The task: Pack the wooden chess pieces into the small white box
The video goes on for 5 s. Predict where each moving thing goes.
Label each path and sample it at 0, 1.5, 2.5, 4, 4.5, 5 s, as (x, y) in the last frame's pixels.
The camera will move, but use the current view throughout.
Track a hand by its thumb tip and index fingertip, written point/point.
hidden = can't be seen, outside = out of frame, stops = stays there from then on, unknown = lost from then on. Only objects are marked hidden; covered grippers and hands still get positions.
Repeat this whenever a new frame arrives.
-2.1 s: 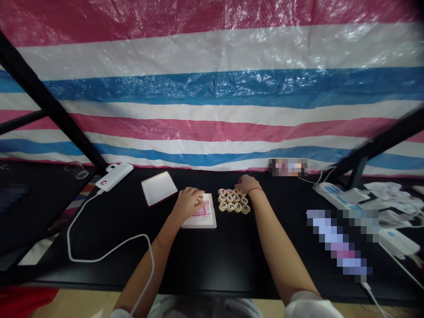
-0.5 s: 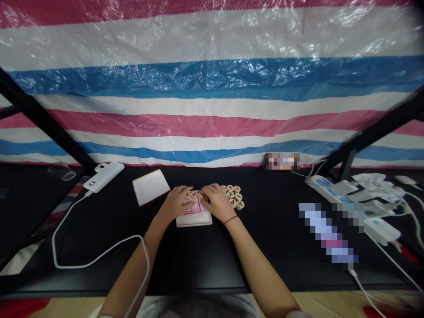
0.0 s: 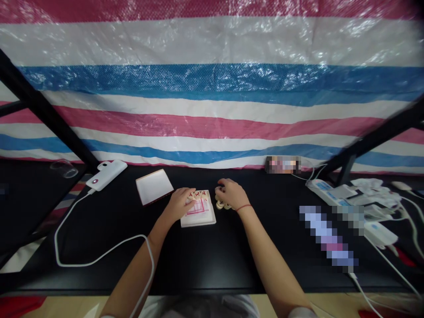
round wooden chess piece: (219, 188) (203, 192) (198, 194) hidden hidden hidden
round wooden chess piece: hidden hidden hidden (208, 188) (202, 197) (192, 201)
left hand: (193, 200)/(196, 190) (185, 207)/(185, 208) (180, 196)/(184, 190) (194, 202)/(194, 202) (192, 205)/(194, 195) (188, 207)/(193, 189)
right hand: (219, 188)/(218, 184) (203, 196)/(201, 190) (201, 197)/(196, 191) (206, 190)/(207, 182) (203, 201)/(199, 196) (194, 205)/(192, 205)

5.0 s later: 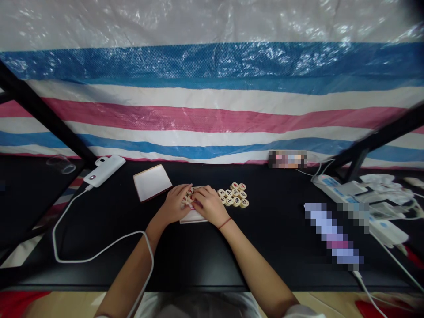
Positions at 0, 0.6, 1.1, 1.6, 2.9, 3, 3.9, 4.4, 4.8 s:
round wooden chess piece: hidden (234, 184) (212, 185) (213, 186) (199, 195) stops
round wooden chess piece: hidden hidden hidden hidden hidden (235, 184) (213, 190) stops
left hand: (187, 204)/(193, 186) (191, 202)/(195, 185) (202, 195)/(202, 180) (200, 197)/(200, 199) (194, 202)/(197, 189) (194, 203)/(197, 188) (207, 199)/(209, 187) (207, 201)/(205, 201) (206, 200)/(206, 194)
right hand: (193, 202)/(191, 202) (229, 186)/(232, 184) (211, 186)/(211, 180) (212, 186)/(213, 183) (212, 189)/(210, 187) (230, 180)/(230, 177) (205, 196)/(205, 189) (218, 188)/(217, 187) (215, 194)/(212, 189)

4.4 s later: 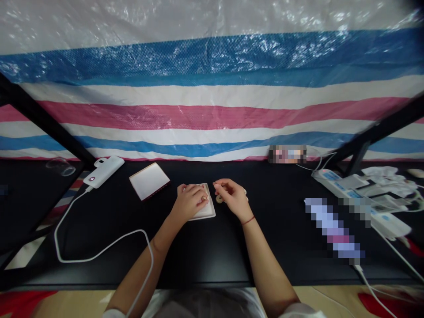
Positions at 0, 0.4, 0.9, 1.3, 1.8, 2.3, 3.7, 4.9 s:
round wooden chess piece: (217, 186) (214, 188) (206, 194) stops
round wooden chess piece: hidden hidden hidden hidden (218, 190) (205, 186) (199, 193) (184, 202)
left hand: (206, 199)/(205, 199) (205, 198)/(205, 192) (202, 198)/(205, 187) (201, 198)/(204, 186) (194, 224)/(191, 190) (195, 210)/(190, 183) (187, 207)/(190, 206) (178, 198)/(182, 197)
right hand: (216, 185)/(215, 185) (213, 191)/(210, 187) (207, 198)/(205, 198) (206, 197)/(204, 193) (213, 192)/(216, 187) (203, 188)/(205, 183) (197, 194)/(199, 192) (187, 208)/(186, 203)

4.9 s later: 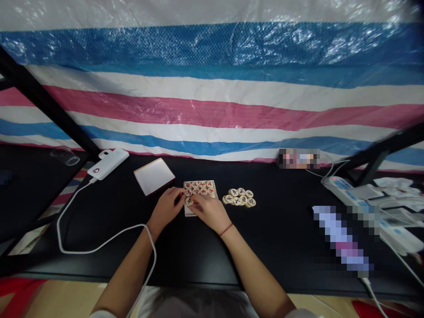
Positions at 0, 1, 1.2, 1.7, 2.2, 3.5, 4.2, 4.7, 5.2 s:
round wooden chess piece: (233, 192) (232, 189) (231, 184) (209, 189) (205, 199) hidden hidden hidden hidden
round wooden chess piece: (241, 191) (241, 191) (241, 191) (241, 191) (241, 191) (238, 187) (222, 187) (215, 195) (207, 200)
left hand: (183, 196)/(187, 195) (182, 196)/(187, 191) (187, 195)/(190, 186) (197, 202)/(200, 200) (196, 203)/(196, 201) (203, 192)/(205, 181) (208, 205)/(207, 205) (205, 204)/(203, 206) (196, 201)/(202, 187)
right hand: (192, 207)/(191, 202) (231, 192)/(229, 187) (225, 187)/(226, 180) (207, 192)/(207, 186) (206, 204)/(200, 197) (232, 187)/(232, 184) (219, 189)/(220, 184) (217, 199)/(211, 194) (211, 205)/(209, 203)

